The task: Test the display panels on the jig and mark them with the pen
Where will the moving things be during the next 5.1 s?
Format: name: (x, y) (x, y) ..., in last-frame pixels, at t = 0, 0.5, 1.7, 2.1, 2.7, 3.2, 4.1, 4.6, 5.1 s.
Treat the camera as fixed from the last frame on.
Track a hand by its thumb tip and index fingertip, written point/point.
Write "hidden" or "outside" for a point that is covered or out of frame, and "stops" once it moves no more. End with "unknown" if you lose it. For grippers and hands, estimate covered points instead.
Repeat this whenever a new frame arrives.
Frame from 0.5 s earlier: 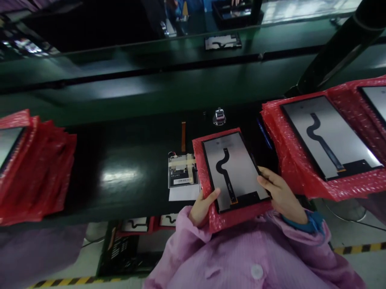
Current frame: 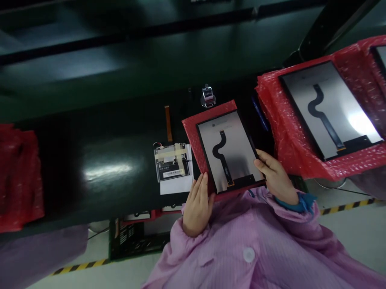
blue pen: (260, 114) (260, 114) hidden (263, 165) (253, 173) (257, 175) outside outside (271, 188)
left hand: (211, 190)/(207, 175) (212, 186)/(213, 167) (227, 197)/(224, 202) (218, 185)/(220, 177) (220, 188)/(218, 185) (219, 188)/(217, 184) (218, 185)/(217, 183) (216, 195)/(220, 188) (243, 208)/(245, 201)
right hand: (253, 158)/(248, 148) (248, 151)/(249, 141) unknown

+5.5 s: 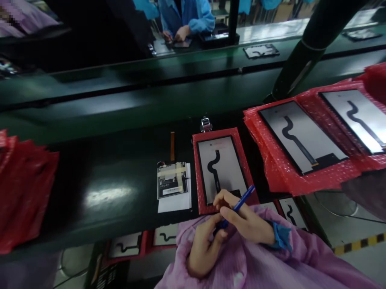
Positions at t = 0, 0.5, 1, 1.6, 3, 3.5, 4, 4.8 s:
blue pen: (235, 209) (223, 178) (255, 149) stops
orange ribbon cable: (173, 146) (173, 146) (173, 146) (173, 146) (183, 156) (187, 164) (188, 167) (188, 167)
left hand: (224, 229)/(227, 214) (209, 208)/(199, 189) (218, 199)/(206, 178) (180, 161)/(176, 156) (184, 155)/(185, 159) (190, 163)/(190, 167) stops
right hand: (221, 204)/(218, 211) (210, 182)/(204, 178) (236, 185)/(239, 166) (210, 169)/(212, 147) (195, 168)/(204, 172) (196, 165)/(202, 170) stops

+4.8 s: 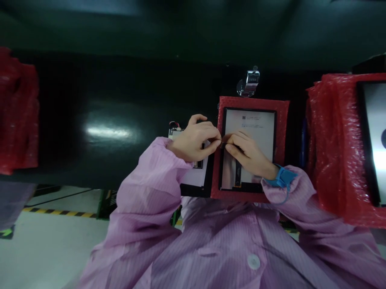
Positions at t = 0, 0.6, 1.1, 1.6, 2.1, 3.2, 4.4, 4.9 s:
display panel with black flex cable: (248, 150) (248, 150) (248, 150) (248, 150) (248, 150) (201, 151) (216, 136) (216, 136)
orange ribbon cable: (212, 142) (213, 142) (212, 140) (201, 135) (201, 135) hidden hidden hidden
left hand: (217, 142)/(215, 146) (221, 144)/(217, 148) (218, 139)/(215, 142) (200, 169)/(199, 155) (203, 171)/(205, 154) (186, 160)/(184, 128) (181, 152)/(203, 141) unknown
right hand: (225, 146)/(227, 152) (224, 148)/(225, 153) (230, 145)/(226, 149) (262, 134)/(250, 135) (277, 178)/(276, 165) (209, 221)/(210, 174) (228, 176)/(261, 121) (220, 146)/(219, 127)

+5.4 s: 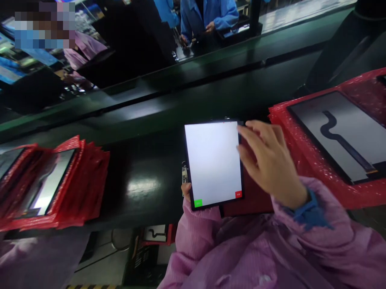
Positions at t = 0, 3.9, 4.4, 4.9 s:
display panel with black flex cable: (214, 164) (212, 155) (216, 157) (221, 159)
left hand: (189, 182)/(200, 165) (184, 171)/(201, 158) unknown
right hand: (238, 148)/(236, 134) (238, 123)/(234, 123) unknown

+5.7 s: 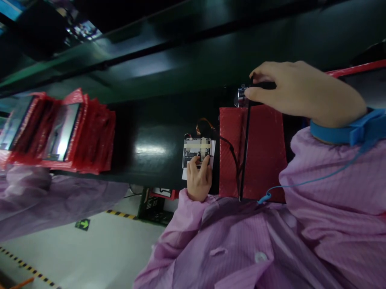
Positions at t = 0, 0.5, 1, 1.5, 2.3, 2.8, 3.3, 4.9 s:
display panel with black flex cable: (245, 144) (249, 151) (262, 145) (248, 148) (248, 148) (248, 148) (248, 148) (161, 142)
red bubble-wrap bag: (252, 154) (252, 154) (252, 154) (252, 154) (252, 154) (252, 154) (252, 154) (161, 145)
orange ribbon cable: (203, 123) (203, 123) (203, 123) (203, 123) (211, 146) (212, 145) (205, 118) (205, 118)
left hand: (208, 166)/(209, 156) (211, 168)/(210, 156) (220, 172)/(219, 155) (213, 169)/(219, 165) (215, 146)/(216, 149) (215, 145)/(215, 148) (235, 179)/(233, 160) (150, 153)/(147, 150)
right hand: (244, 92)/(246, 89) (252, 94)/(256, 86) (279, 116)/(281, 119) (239, 133)/(238, 128) (220, 148)/(219, 151) (218, 149)/(221, 151) (264, 106)/(266, 105) (270, 186)/(257, 178)

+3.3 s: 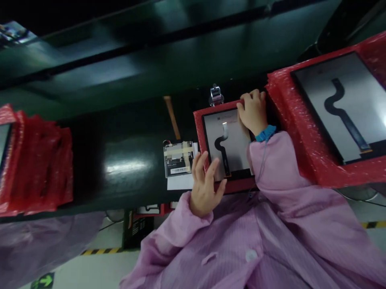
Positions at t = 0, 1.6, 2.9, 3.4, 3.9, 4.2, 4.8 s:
display panel with black flex cable: (228, 144) (135, 154) stops
red bubble-wrap bag: (226, 147) (136, 157) (133, 157) stops
display panel with black flex cable: (344, 107) (344, 107) (235, 148) (234, 142) (237, 143) stops
red bubble-wrap bag: (338, 118) (338, 118) (230, 154) (229, 150) stops
orange ribbon cable: (172, 117) (172, 117) (172, 117) (172, 117) (181, 119) (176, 127) (168, 118)
left hand: (222, 177)/(216, 158) (123, 169)/(120, 166) (230, 170)/(223, 156) (185, 141)/(182, 131) (183, 132)/(179, 118) (181, 132)/(173, 115) (172, 119)/(177, 121)
right hand: (237, 103)/(238, 102) (254, 176)/(240, 171) (256, 182)/(247, 162) (258, 174)/(256, 152) (272, 182)/(264, 184) (270, 184)/(268, 181) (227, 149)/(227, 124)

